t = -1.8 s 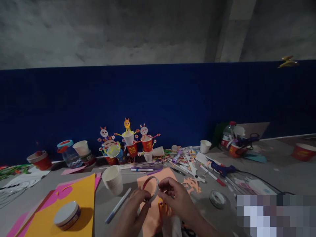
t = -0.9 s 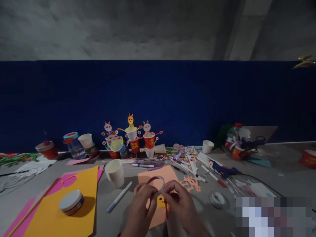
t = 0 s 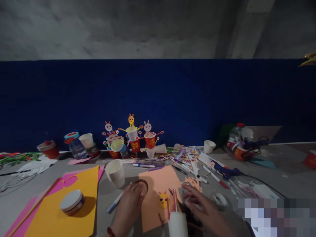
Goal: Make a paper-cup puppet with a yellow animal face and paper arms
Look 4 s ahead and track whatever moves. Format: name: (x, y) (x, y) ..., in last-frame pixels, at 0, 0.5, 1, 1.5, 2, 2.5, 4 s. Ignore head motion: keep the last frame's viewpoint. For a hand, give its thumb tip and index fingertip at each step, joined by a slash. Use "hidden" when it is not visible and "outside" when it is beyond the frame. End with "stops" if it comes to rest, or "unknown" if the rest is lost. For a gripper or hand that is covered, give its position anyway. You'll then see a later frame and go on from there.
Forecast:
white paper cup with stick and paper arms: (178, 224) (176, 230) (174, 232) (174, 231) (173, 227) (175, 233) (158, 212)
left hand: (146, 194)/(148, 191) (171, 194)/(170, 193) (170, 194)/(167, 194) (173, 199)/(168, 194) (171, 200)/(167, 193) (170, 205)/(168, 202) (161, 189)/(161, 192)
right hand: (186, 199)/(183, 187) (174, 191)/(176, 194) (170, 198)/(173, 201) (169, 198)/(174, 201) (170, 199)/(174, 199) (173, 208)/(177, 201) (164, 186)/(169, 190)

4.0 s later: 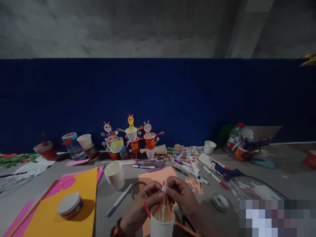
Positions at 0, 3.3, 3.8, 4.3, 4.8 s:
white paper cup with stick and paper arms: (162, 223) (157, 207) (164, 217) stops
purple glue stick: hidden (185, 205) (189, 199) (190, 198) (191, 192)
left hand: (162, 193)/(162, 195) (156, 205)/(155, 183) (161, 223)/(163, 189) (169, 219)/(165, 188) (165, 221)/(165, 187)
right hand: (165, 189)/(170, 193) (170, 203)/(166, 178) (173, 192)/(176, 193) (173, 191)/(178, 193) (175, 187)/(179, 191)

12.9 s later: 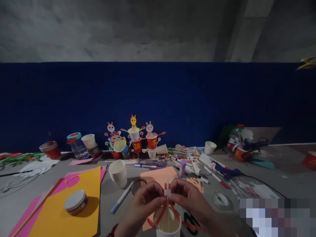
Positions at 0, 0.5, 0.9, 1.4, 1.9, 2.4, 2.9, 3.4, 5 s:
white paper cup with stick and paper arms: (168, 224) (167, 225) (167, 217) (167, 221) (169, 222) (169, 223) (169, 223) (169, 224) (156, 226)
left hand: (168, 199)/(164, 197) (166, 196)/(163, 196) (166, 194)/(164, 198) (162, 196)/(165, 197) (164, 195)/(166, 198) (164, 197)/(166, 201) (162, 197)/(164, 202) (165, 197)/(166, 202) (155, 202)/(151, 201)
right hand: (168, 197)/(172, 197) (166, 197)/(173, 191) (168, 192)/(170, 198) (170, 190)/(168, 195) (174, 192)/(169, 198) (173, 193)/(170, 199) (172, 192)/(170, 200) (173, 193)/(172, 201) (168, 191)/(171, 190)

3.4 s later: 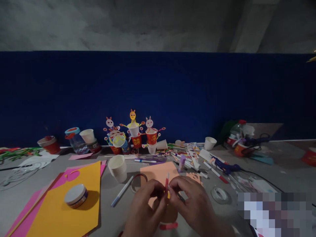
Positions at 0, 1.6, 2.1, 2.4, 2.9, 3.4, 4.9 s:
white paper cup with stick and paper arms: (168, 219) (156, 220) (166, 222) stops
left hand: (164, 193)/(166, 197) (154, 197)/(151, 196) (163, 197)/(163, 195) (165, 197)/(165, 194) (166, 198)/(165, 192) (167, 199)/(166, 193) (165, 195)/(164, 194)
right hand: (173, 189)/(172, 196) (167, 185)/(170, 185) (170, 186)/(174, 190) (171, 188)/(176, 189) (166, 190)/(173, 188) (165, 190)/(173, 188) (166, 195)/(168, 191)

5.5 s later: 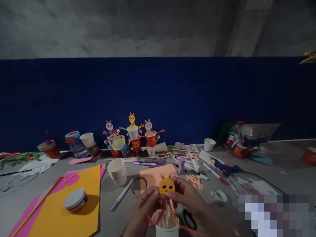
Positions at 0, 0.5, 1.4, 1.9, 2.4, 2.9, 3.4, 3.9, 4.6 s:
white paper cup with stick and paper arms: (167, 225) (170, 225) (160, 219) (158, 219) (159, 212) (163, 209) (162, 209) (165, 208) (159, 205)
yellow paper animal face: (167, 188) (167, 188) (162, 180) (165, 180) (175, 179) (171, 179) (169, 178) (169, 176) (172, 174)
left hand: (156, 191)/(162, 195) (166, 206)/(166, 209) (158, 221)/(159, 194) (152, 215)/(155, 190) (156, 217)/(147, 192) (161, 209)/(167, 211) unknown
right hand: (165, 196)/(168, 190) (163, 196)/(166, 190) (173, 221)/(169, 206) (172, 222)/(172, 215) (170, 219)/(174, 217) (170, 214)/(173, 216) (171, 217)/(169, 211) (169, 215)/(168, 210) (166, 209)/(166, 208)

